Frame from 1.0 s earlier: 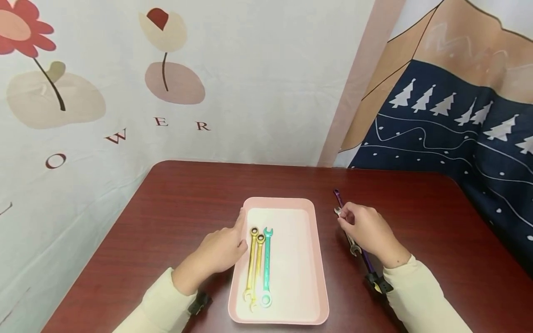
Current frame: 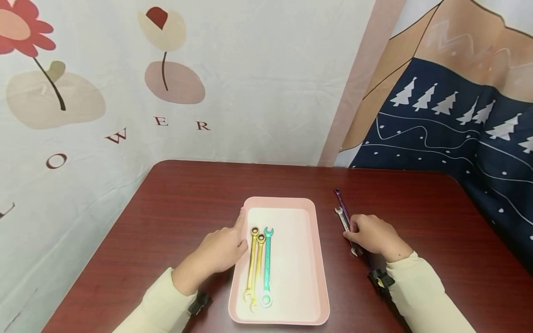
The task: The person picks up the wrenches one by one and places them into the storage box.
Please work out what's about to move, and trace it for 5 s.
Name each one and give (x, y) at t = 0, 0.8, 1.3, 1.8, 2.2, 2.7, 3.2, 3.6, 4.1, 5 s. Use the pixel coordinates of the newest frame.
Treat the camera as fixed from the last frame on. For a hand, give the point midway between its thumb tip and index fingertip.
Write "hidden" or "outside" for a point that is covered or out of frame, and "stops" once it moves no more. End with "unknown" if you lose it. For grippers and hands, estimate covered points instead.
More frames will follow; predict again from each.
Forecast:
silver open-ended wrench: (346, 231) (351, 240) (350, 244) (354, 246) (341, 241) (342, 238) (339, 232) (328, 229) (328, 223) (308, 233)
right hand: (342, 236) (345, 243) (345, 247) (348, 247) (346, 245) (345, 240) (342, 231) (334, 228) (328, 217) (314, 219)

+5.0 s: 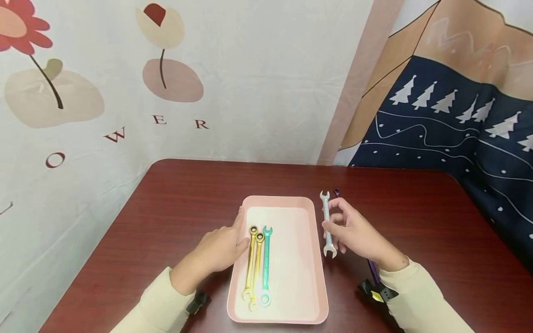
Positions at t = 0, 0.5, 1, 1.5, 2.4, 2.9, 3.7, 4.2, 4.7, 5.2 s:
silver open-ended wrench: (327, 224) (317, 232) (302, 244) (290, 256) (284, 261) (282, 266) (276, 268) stops
right hand: (316, 219) (306, 228) (292, 239) (281, 253) (275, 258) (271, 260) (266, 263) (270, 262) (295, 231) (328, 209)

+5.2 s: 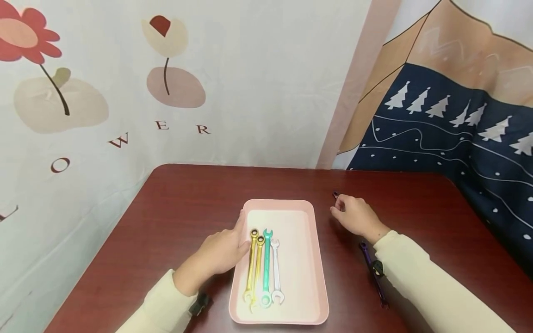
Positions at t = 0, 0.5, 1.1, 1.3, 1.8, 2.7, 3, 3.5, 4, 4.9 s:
smaller purple ratchet wrench: (336, 196) (336, 196) (340, 211) (342, 211) (342, 214) (347, 217) (347, 215) (342, 212) (327, 217) (302, 241)
right hand: (327, 211) (333, 210) (330, 207) (332, 210) (335, 216) (340, 217) (341, 215) (336, 210) (321, 216) (296, 240)

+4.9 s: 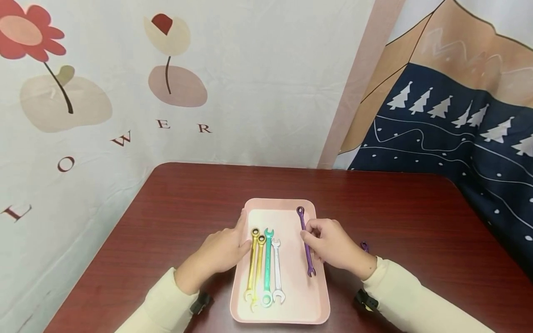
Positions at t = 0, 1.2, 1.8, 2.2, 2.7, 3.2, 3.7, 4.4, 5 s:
smaller purple ratchet wrench: (306, 241) (288, 263) (288, 266) (286, 265) stops
right hand: (298, 240) (281, 260) (279, 263) (278, 261) (278, 261) (280, 257) (303, 251) (331, 254) (354, 251)

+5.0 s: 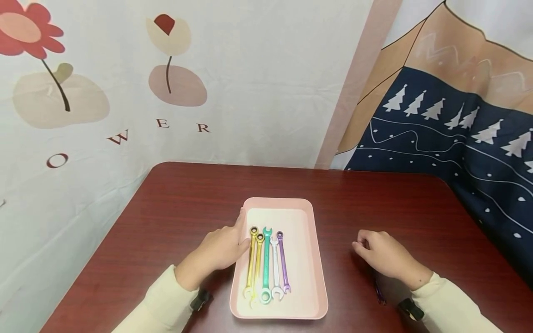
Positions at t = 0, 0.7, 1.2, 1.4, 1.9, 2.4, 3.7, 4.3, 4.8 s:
larger purple ratchet wrench: (378, 291) (378, 291) (369, 271) (368, 272) (367, 271) (362, 267) (321, 244) (297, 254) (291, 258)
right hand: (351, 248) (360, 255) (361, 261) (359, 261) (359, 262) (351, 258) (310, 241) (293, 253) (286, 256)

